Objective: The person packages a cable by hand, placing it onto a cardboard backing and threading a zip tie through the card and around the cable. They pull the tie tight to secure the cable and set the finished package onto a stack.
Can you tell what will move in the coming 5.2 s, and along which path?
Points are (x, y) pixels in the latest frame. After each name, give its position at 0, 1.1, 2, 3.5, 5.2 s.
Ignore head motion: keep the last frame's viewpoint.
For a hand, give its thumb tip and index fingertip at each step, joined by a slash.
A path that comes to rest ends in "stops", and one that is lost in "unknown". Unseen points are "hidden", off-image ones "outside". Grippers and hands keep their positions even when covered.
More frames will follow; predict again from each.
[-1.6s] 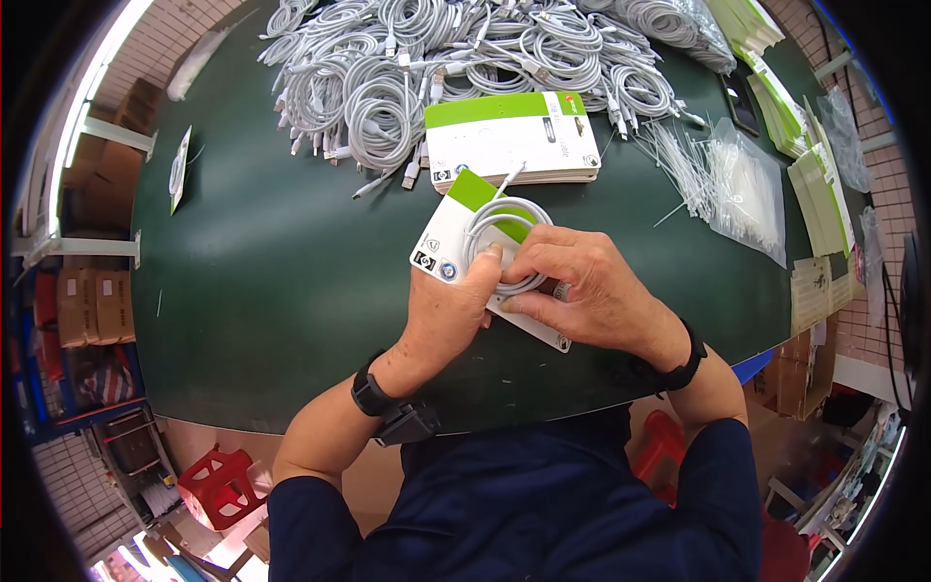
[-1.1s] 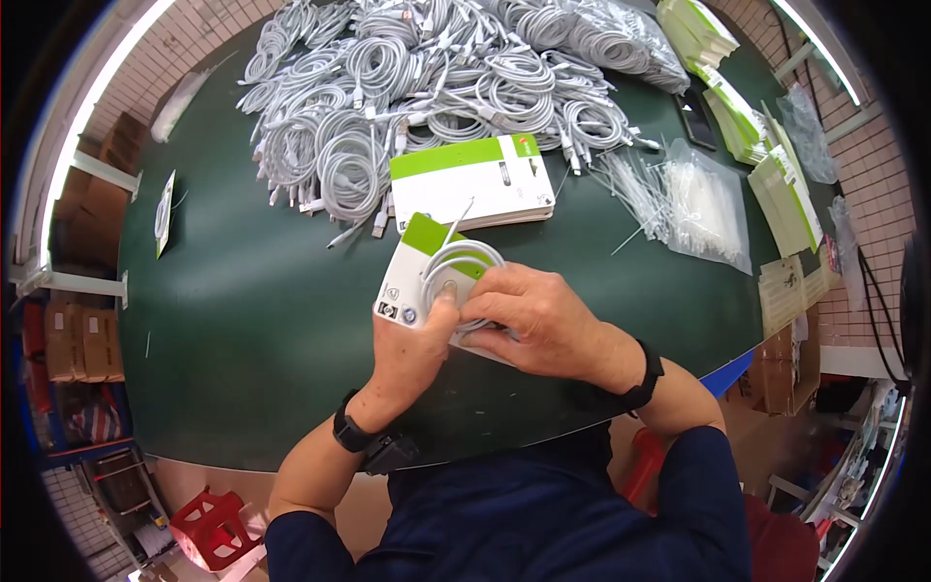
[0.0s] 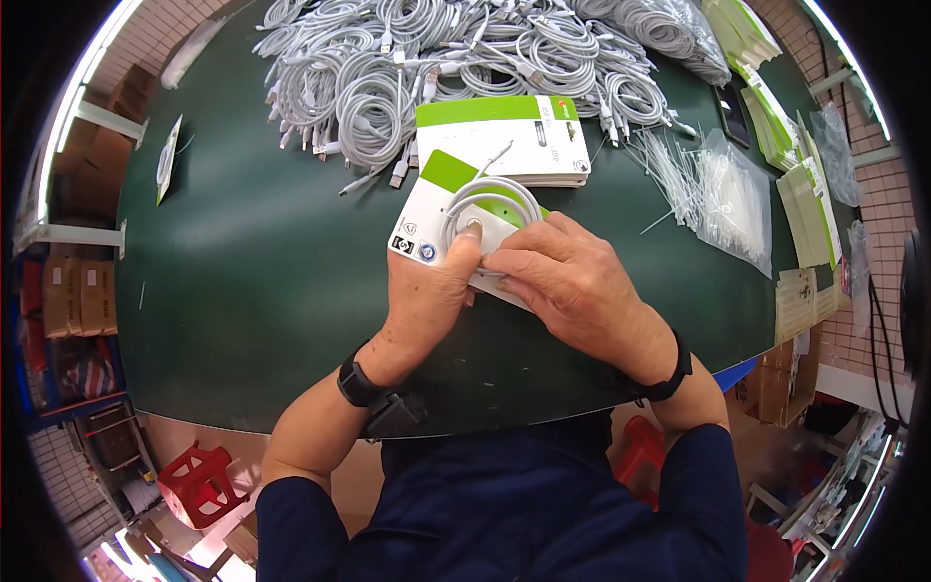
green and white backing card: (474, 237) (474, 235) (472, 222) (541, 343) (555, 403)
coiled white USB cable: (489, 227) (486, 226) (454, 209) (572, 369) (639, 438)
white zip tie: (658, 221) (658, 221) (657, 221) (610, 214) (592, 314)
left hand: (478, 229)/(471, 208) (475, 231)/(469, 208) (446, 213)/(434, 183) (509, 348)/(545, 319) (529, 400)/(572, 384)
right hand: (514, 281)/(499, 263) (510, 280)/(492, 259) (667, 221)/(670, 211) (591, 198)/(579, 186) (562, 330)/(565, 315)

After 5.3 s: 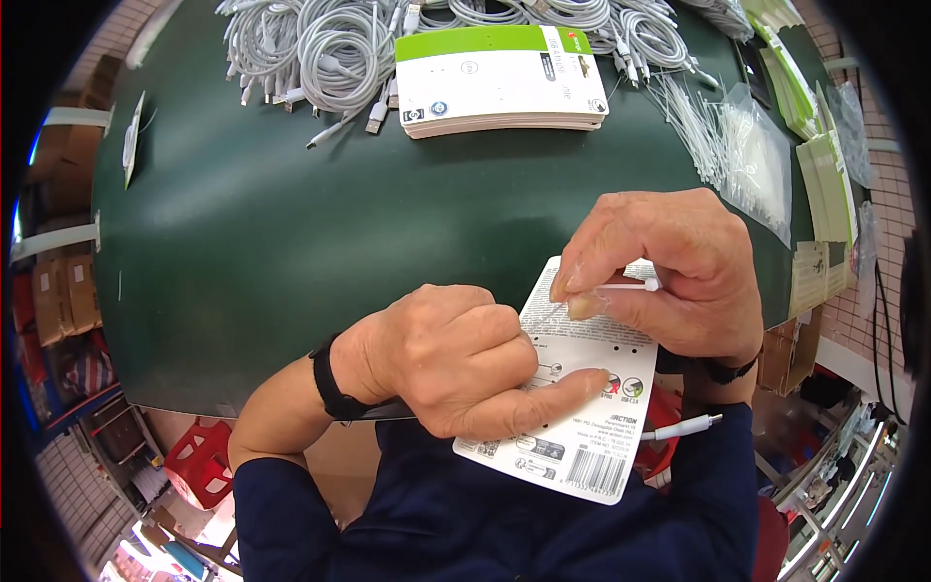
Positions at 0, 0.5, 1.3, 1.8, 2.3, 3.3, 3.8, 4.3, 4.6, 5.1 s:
green and white backing card: (567, 386) (570, 385) (490, 125) (536, 90) (525, 95) (516, 117) (524, 116) (529, 121) (536, 121) (526, 81)
coiled white USB cable: (662, 431) (663, 420) (497, 141) (534, 98) (517, 99) (525, 113) (531, 122) (535, 129) (544, 132) (532, 98)
white zip tie: (618, 285) (578, 322) (491, 233) (537, 196) (518, 200) (507, 225) (517, 227) (532, 201) (535, 201) (523, 190)
left hand: (536, 379)/(589, 366) (545, 365)/(597, 356) (478, 143)/(479, 127) (510, 102)/(507, 82) (500, 98)/(486, 71) (519, 117)/(507, 101) (521, 128)/(517, 114) (522, 134)/(521, 122) (527, 137)/(524, 121) (517, 110)/(512, 88)
right hand: (578, 304)/(584, 288) (575, 334)/(566, 322) (608, 215)/(635, 198) (554, 194)/(550, 179) (529, 211)/(539, 197) (575, 187)/(563, 172) (546, 210)/(531, 194) (539, 194)/(534, 181) (531, 190)/(537, 187) (527, 171)/(535, 167)

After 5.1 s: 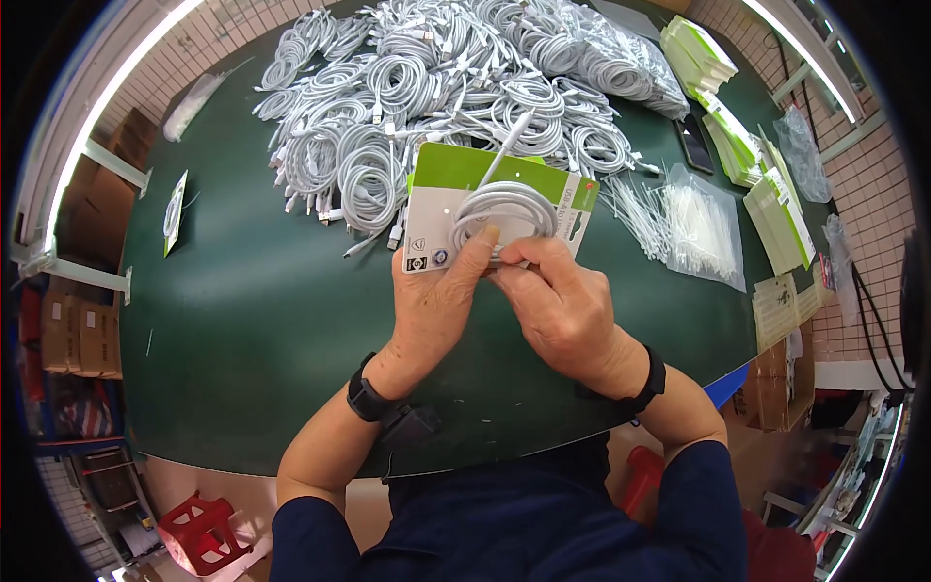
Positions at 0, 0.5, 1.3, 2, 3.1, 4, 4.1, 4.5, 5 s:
green and white backing card: (499, 212) (493, 214) (501, 221) (507, 226) (518, 239) (513, 230) stops
coiled white USB cable: (503, 224) (497, 227) (503, 232) (508, 235) (523, 244) stops
white zip tie: (502, 291) (491, 282) (492, 286) (518, 309) (516, 289) (518, 298) stops
left hand: (493, 235)/(490, 217) (482, 231)/(473, 204) unknown
right hand: (504, 277)/(508, 274) (498, 303)/(504, 294) (486, 316)/(507, 313) (498, 299)/(522, 293) (539, 291)/(525, 262) (538, 294)/(538, 282) (538, 293)/(539, 283) (532, 294)/(535, 286) (531, 284)/(528, 279)

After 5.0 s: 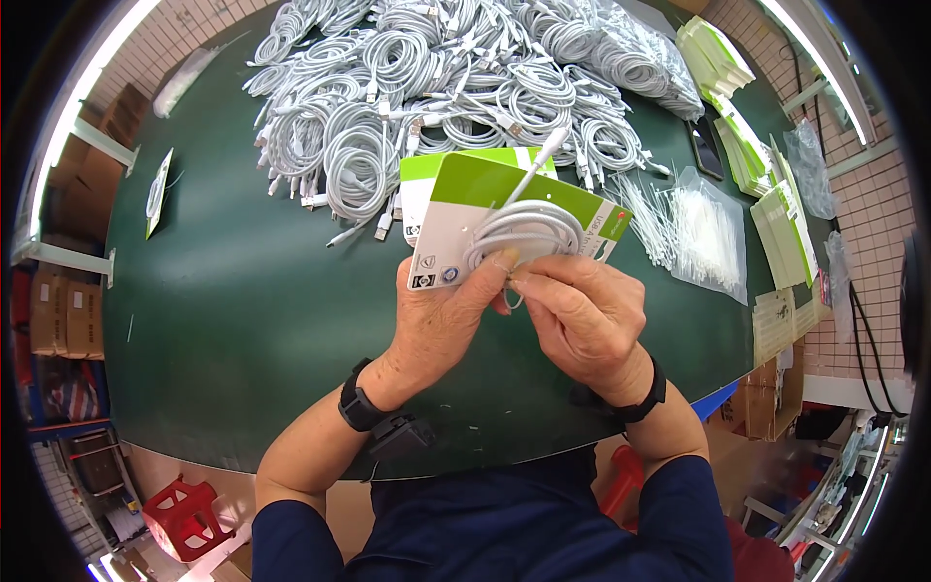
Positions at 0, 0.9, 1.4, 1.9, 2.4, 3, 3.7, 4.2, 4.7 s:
green and white backing card: (515, 230) (509, 227) (545, 258) (552, 278) (553, 277) (520, 284) (491, 275) (482, 305) (483, 286)
coiled white USB cable: (524, 242) (510, 238) (541, 276) (552, 294) (546, 290) (513, 311) (476, 286) (473, 312) (486, 289)
white zip tie: (512, 303) (500, 290) (521, 321) (519, 321) hidden hidden (503, 238) (491, 246) (479, 255)
left hand: (508, 258)/(509, 241) (497, 248)/(498, 228) (525, 280)/(525, 249) (540, 304)/(536, 270) (533, 301)/(530, 261) (515, 294)/(512, 270) (446, 286)/(406, 224) (463, 305)/(481, 257) (468, 285)/(478, 264)
right hand: (529, 288)/(527, 284) (562, 264)/(567, 257) (606, 291)/(574, 271) (542, 322)/(541, 248) (531, 287)/(525, 246) (541, 250)/(546, 259) (538, 268)/(533, 251) (515, 291)/(508, 263) (511, 294)/(512, 270)

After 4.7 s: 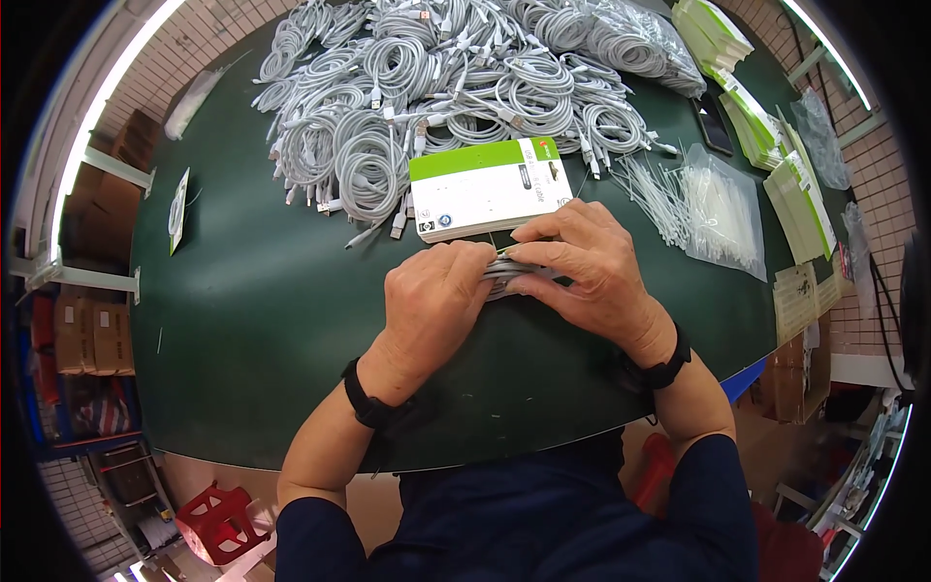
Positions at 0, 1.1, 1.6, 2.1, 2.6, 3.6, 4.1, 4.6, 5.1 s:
green and white backing card: (498, 272) (503, 265) (498, 267) (515, 267) (542, 293) (550, 304) (555, 312) stops
coiled white USB cable: (500, 275) (505, 275) (501, 275) (509, 277) (533, 303) (540, 313) (545, 322) stops
white zip tie: (492, 243) (495, 240) (495, 240) (495, 244) (525, 265) (535, 271) stops
white zip tie: hidden hidden hidden hidden (642, 195) (655, 164) (609, 239) (591, 237) (556, 260)
left hand: (484, 273)/(491, 251) (484, 274)/(492, 263) (488, 281)/(490, 265) (484, 279)/(488, 270) (506, 301)/(508, 296) (511, 310)/(516, 305) (517, 322)/(522, 314) stops
right hand: (526, 278)/(523, 254) (525, 274)/(530, 258) (529, 270)/(528, 262) (572, 232)/(578, 212) (639, 207)/(647, 193) (657, 177)/(658, 174) (606, 186)/(605, 185) (574, 213)/(564, 217) (547, 226)/(540, 242)

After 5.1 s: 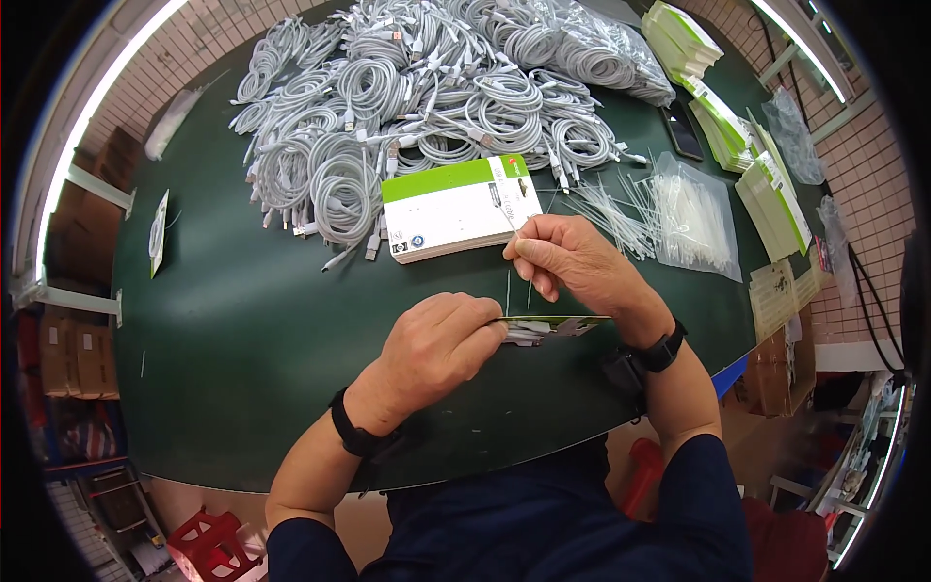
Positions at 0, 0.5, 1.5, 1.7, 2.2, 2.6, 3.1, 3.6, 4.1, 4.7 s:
green and white backing card: (521, 327) (526, 322) (527, 322) (526, 322) (527, 323) (525, 319) (524, 326) (510, 330) (496, 330) (497, 332)
coiled white USB cable: (516, 336) (518, 332) (517, 332) (517, 332) (517, 334) (518, 332) (522, 337) (502, 340) (496, 330) (496, 334)
white zip tie: (527, 276) (514, 255) (509, 259) (509, 260) (514, 297) (514, 325) (534, 344) (509, 289) (488, 250) (487, 262)
left hand: (492, 335)/(495, 329) (490, 335)/(496, 324) (490, 332)/(493, 325) (491, 330)/(493, 324) (491, 334)/(493, 327) (494, 333)/(498, 327) (500, 334)/(505, 332) (486, 328)/(488, 311) (477, 315)/(478, 297) (482, 316)/(481, 300)
right hand: (517, 243)/(510, 260) (507, 248)/(499, 251) (500, 275)/(504, 271) (499, 280)/(505, 276) (507, 282)/(504, 288) (510, 284)/(495, 288) (514, 302)/(500, 297) (540, 251)/(530, 238) (509, 306)/(490, 282) (505, 301)/(496, 268)

